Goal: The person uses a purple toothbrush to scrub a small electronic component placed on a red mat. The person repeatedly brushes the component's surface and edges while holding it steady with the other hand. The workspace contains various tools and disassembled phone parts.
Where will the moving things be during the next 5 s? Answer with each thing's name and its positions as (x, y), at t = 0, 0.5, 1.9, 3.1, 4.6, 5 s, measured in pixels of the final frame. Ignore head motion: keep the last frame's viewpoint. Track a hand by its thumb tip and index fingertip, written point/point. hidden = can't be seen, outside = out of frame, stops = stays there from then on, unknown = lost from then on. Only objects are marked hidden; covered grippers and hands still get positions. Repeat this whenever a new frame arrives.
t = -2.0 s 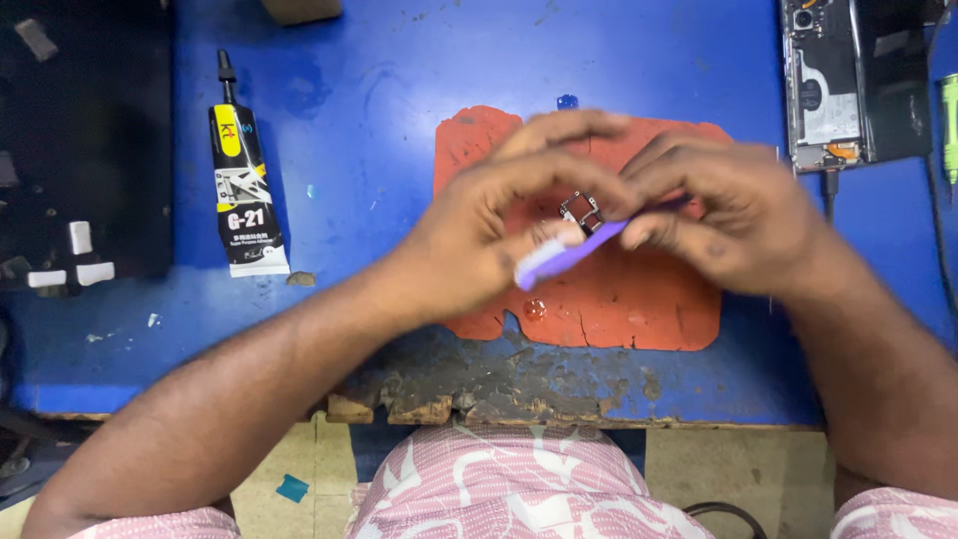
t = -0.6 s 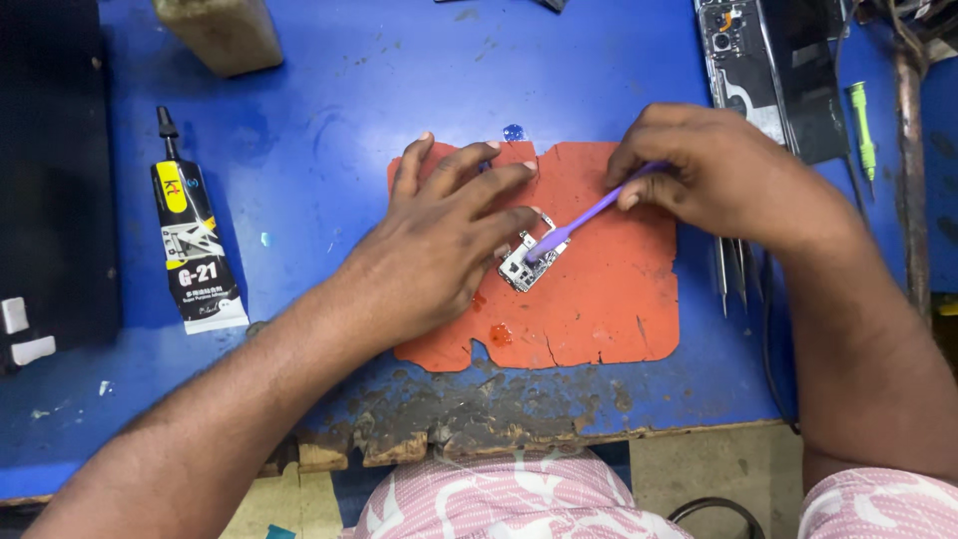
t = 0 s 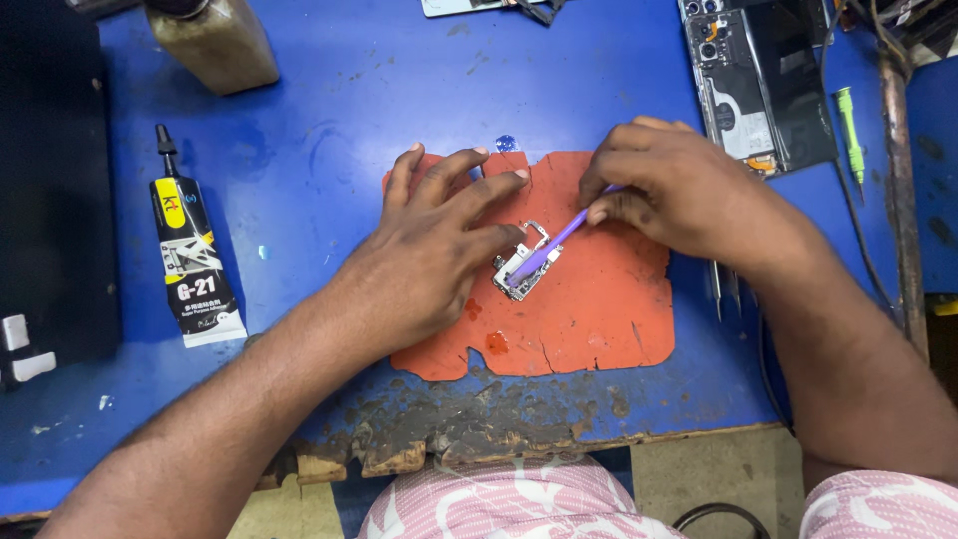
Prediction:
purple toothbrush: (575, 225) (583, 217) (579, 221) (552, 242) (573, 228) (564, 250)
right hand: (604, 214)/(602, 193) (603, 206)/(602, 187) (600, 206)/(599, 187) (593, 223)/(589, 208) (601, 210)/(591, 193) (616, 217)/(602, 209)

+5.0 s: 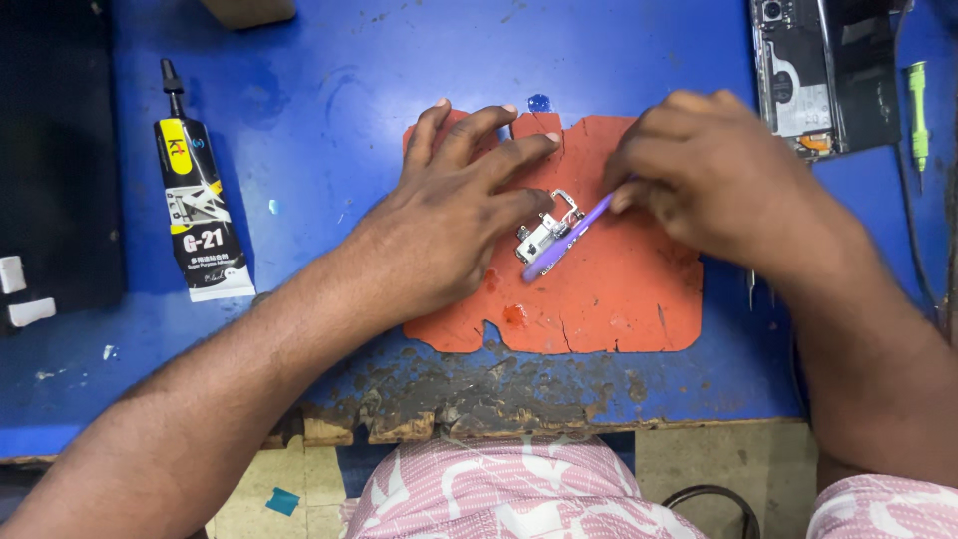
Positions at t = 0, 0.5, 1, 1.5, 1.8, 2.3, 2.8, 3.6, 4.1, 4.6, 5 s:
purple toothbrush: (590, 219) (622, 199) (600, 199) (602, 202) (589, 218) (621, 192) (594, 221) (609, 183) (573, 217) (609, 185) (603, 186)
right hand: (650, 187)/(637, 177) (650, 186)/(642, 167) (646, 177)/(635, 163) (649, 188)/(631, 170) (649, 200)/(635, 183) (651, 179)/(650, 156) (653, 194)/(645, 179) (630, 171)/(638, 154) (617, 192)/(620, 174) (639, 179)/(640, 158) (624, 182)/(627, 165)

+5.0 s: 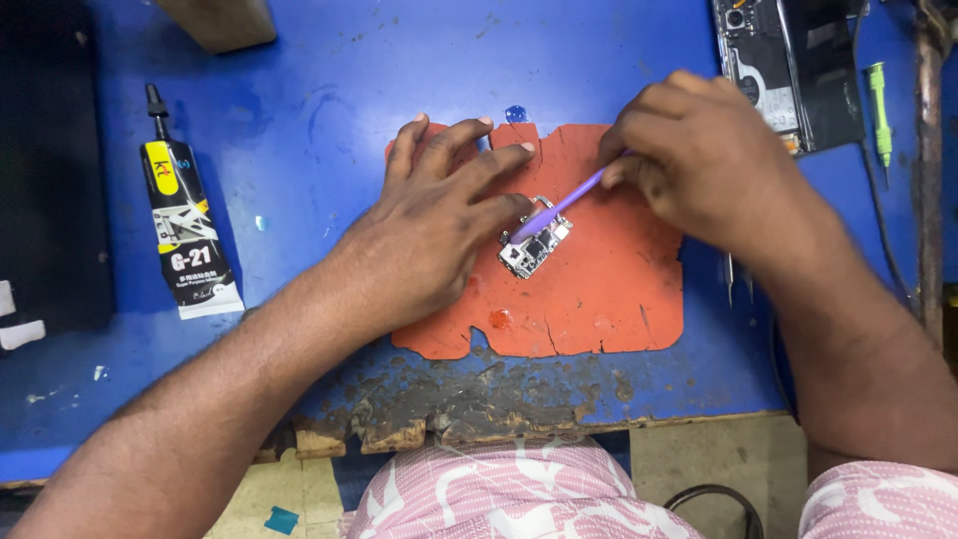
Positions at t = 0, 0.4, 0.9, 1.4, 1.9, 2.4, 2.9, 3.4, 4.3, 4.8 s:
purple toothbrush: (581, 190) (559, 221) (588, 198) (561, 227) (624, 189) (617, 200) (598, 193) (578, 208) (565, 212) (587, 194)
left hand: (470, 251)/(524, 206) (474, 241)/(524, 206) (466, 243)/(520, 207) (471, 242)/(521, 209) (505, 260)/(528, 185) (504, 266)/(523, 186) (487, 262)/(516, 191) (482, 249)/(516, 191) (468, 249)/(530, 203) (474, 249)/(529, 207)
right hand: (600, 186)/(602, 169) (595, 193)/(596, 172) (619, 183)/(612, 164) (604, 197)/(594, 188) (656, 139)/(658, 120) (640, 206)/(639, 163) (628, 190)/(636, 158) (605, 208)/(612, 178) (606, 209)/(610, 179) (607, 198)/(615, 165)

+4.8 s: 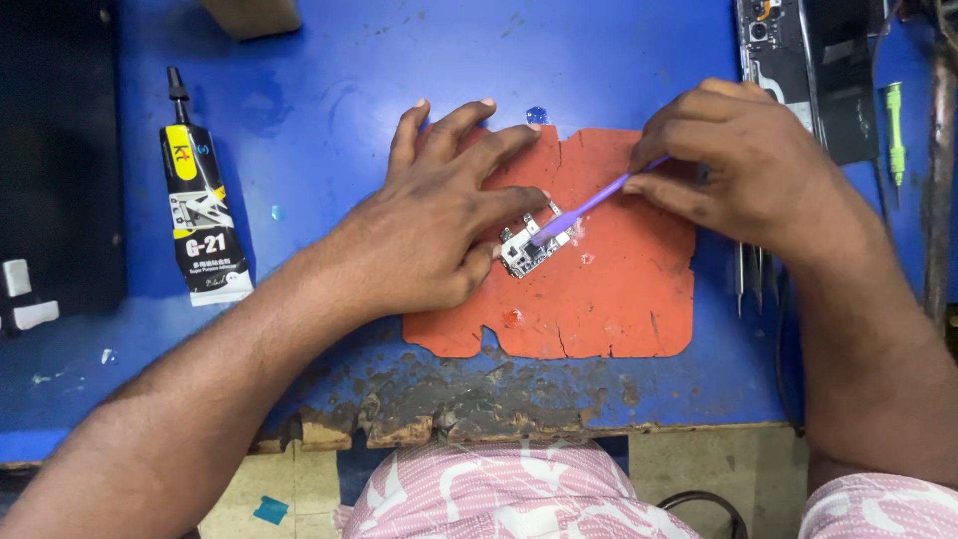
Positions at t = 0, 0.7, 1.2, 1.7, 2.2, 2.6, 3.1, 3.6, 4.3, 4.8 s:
purple toothbrush: (602, 196) (599, 194) (582, 209) (607, 185) (581, 213) (588, 201) (584, 216) (584, 220) (595, 202) (574, 211)
right hand: (622, 201)/(631, 168) (620, 199)/(631, 171) (626, 207)/(629, 179) (626, 192)/(636, 162) (626, 211)/(631, 180) (619, 206)/(623, 173) (616, 212)/(619, 177) (627, 220)/(623, 188) (617, 207)/(621, 174) (625, 204)/(630, 175)

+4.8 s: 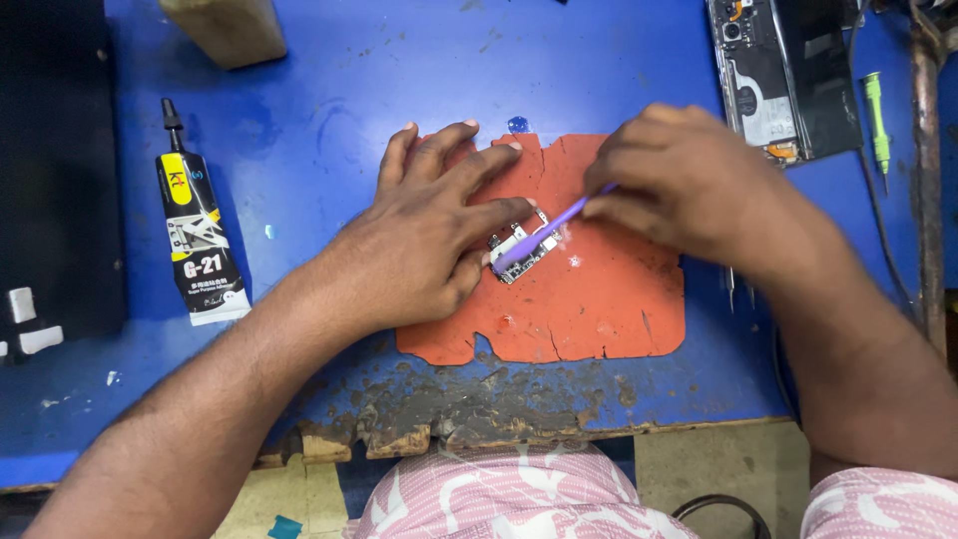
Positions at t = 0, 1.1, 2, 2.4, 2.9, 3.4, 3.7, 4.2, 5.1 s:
purple toothbrush: (560, 220) (553, 231) (577, 203) (555, 224) (579, 204) (556, 227) (566, 217) (572, 215) (554, 233)

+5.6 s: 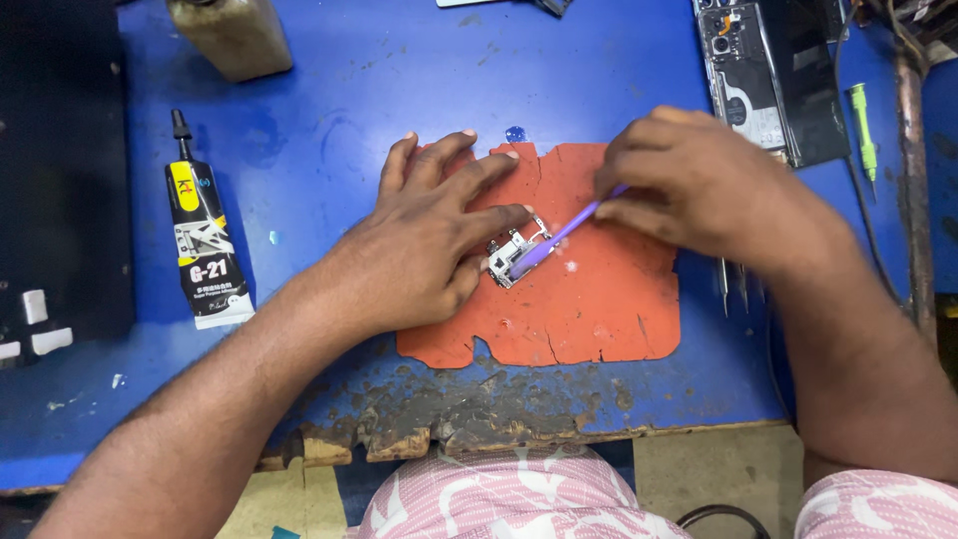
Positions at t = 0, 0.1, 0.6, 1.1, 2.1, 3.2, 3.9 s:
purple toothbrush: (575, 223) (571, 225) (554, 237) (581, 219) (565, 222) (549, 236) (553, 237)

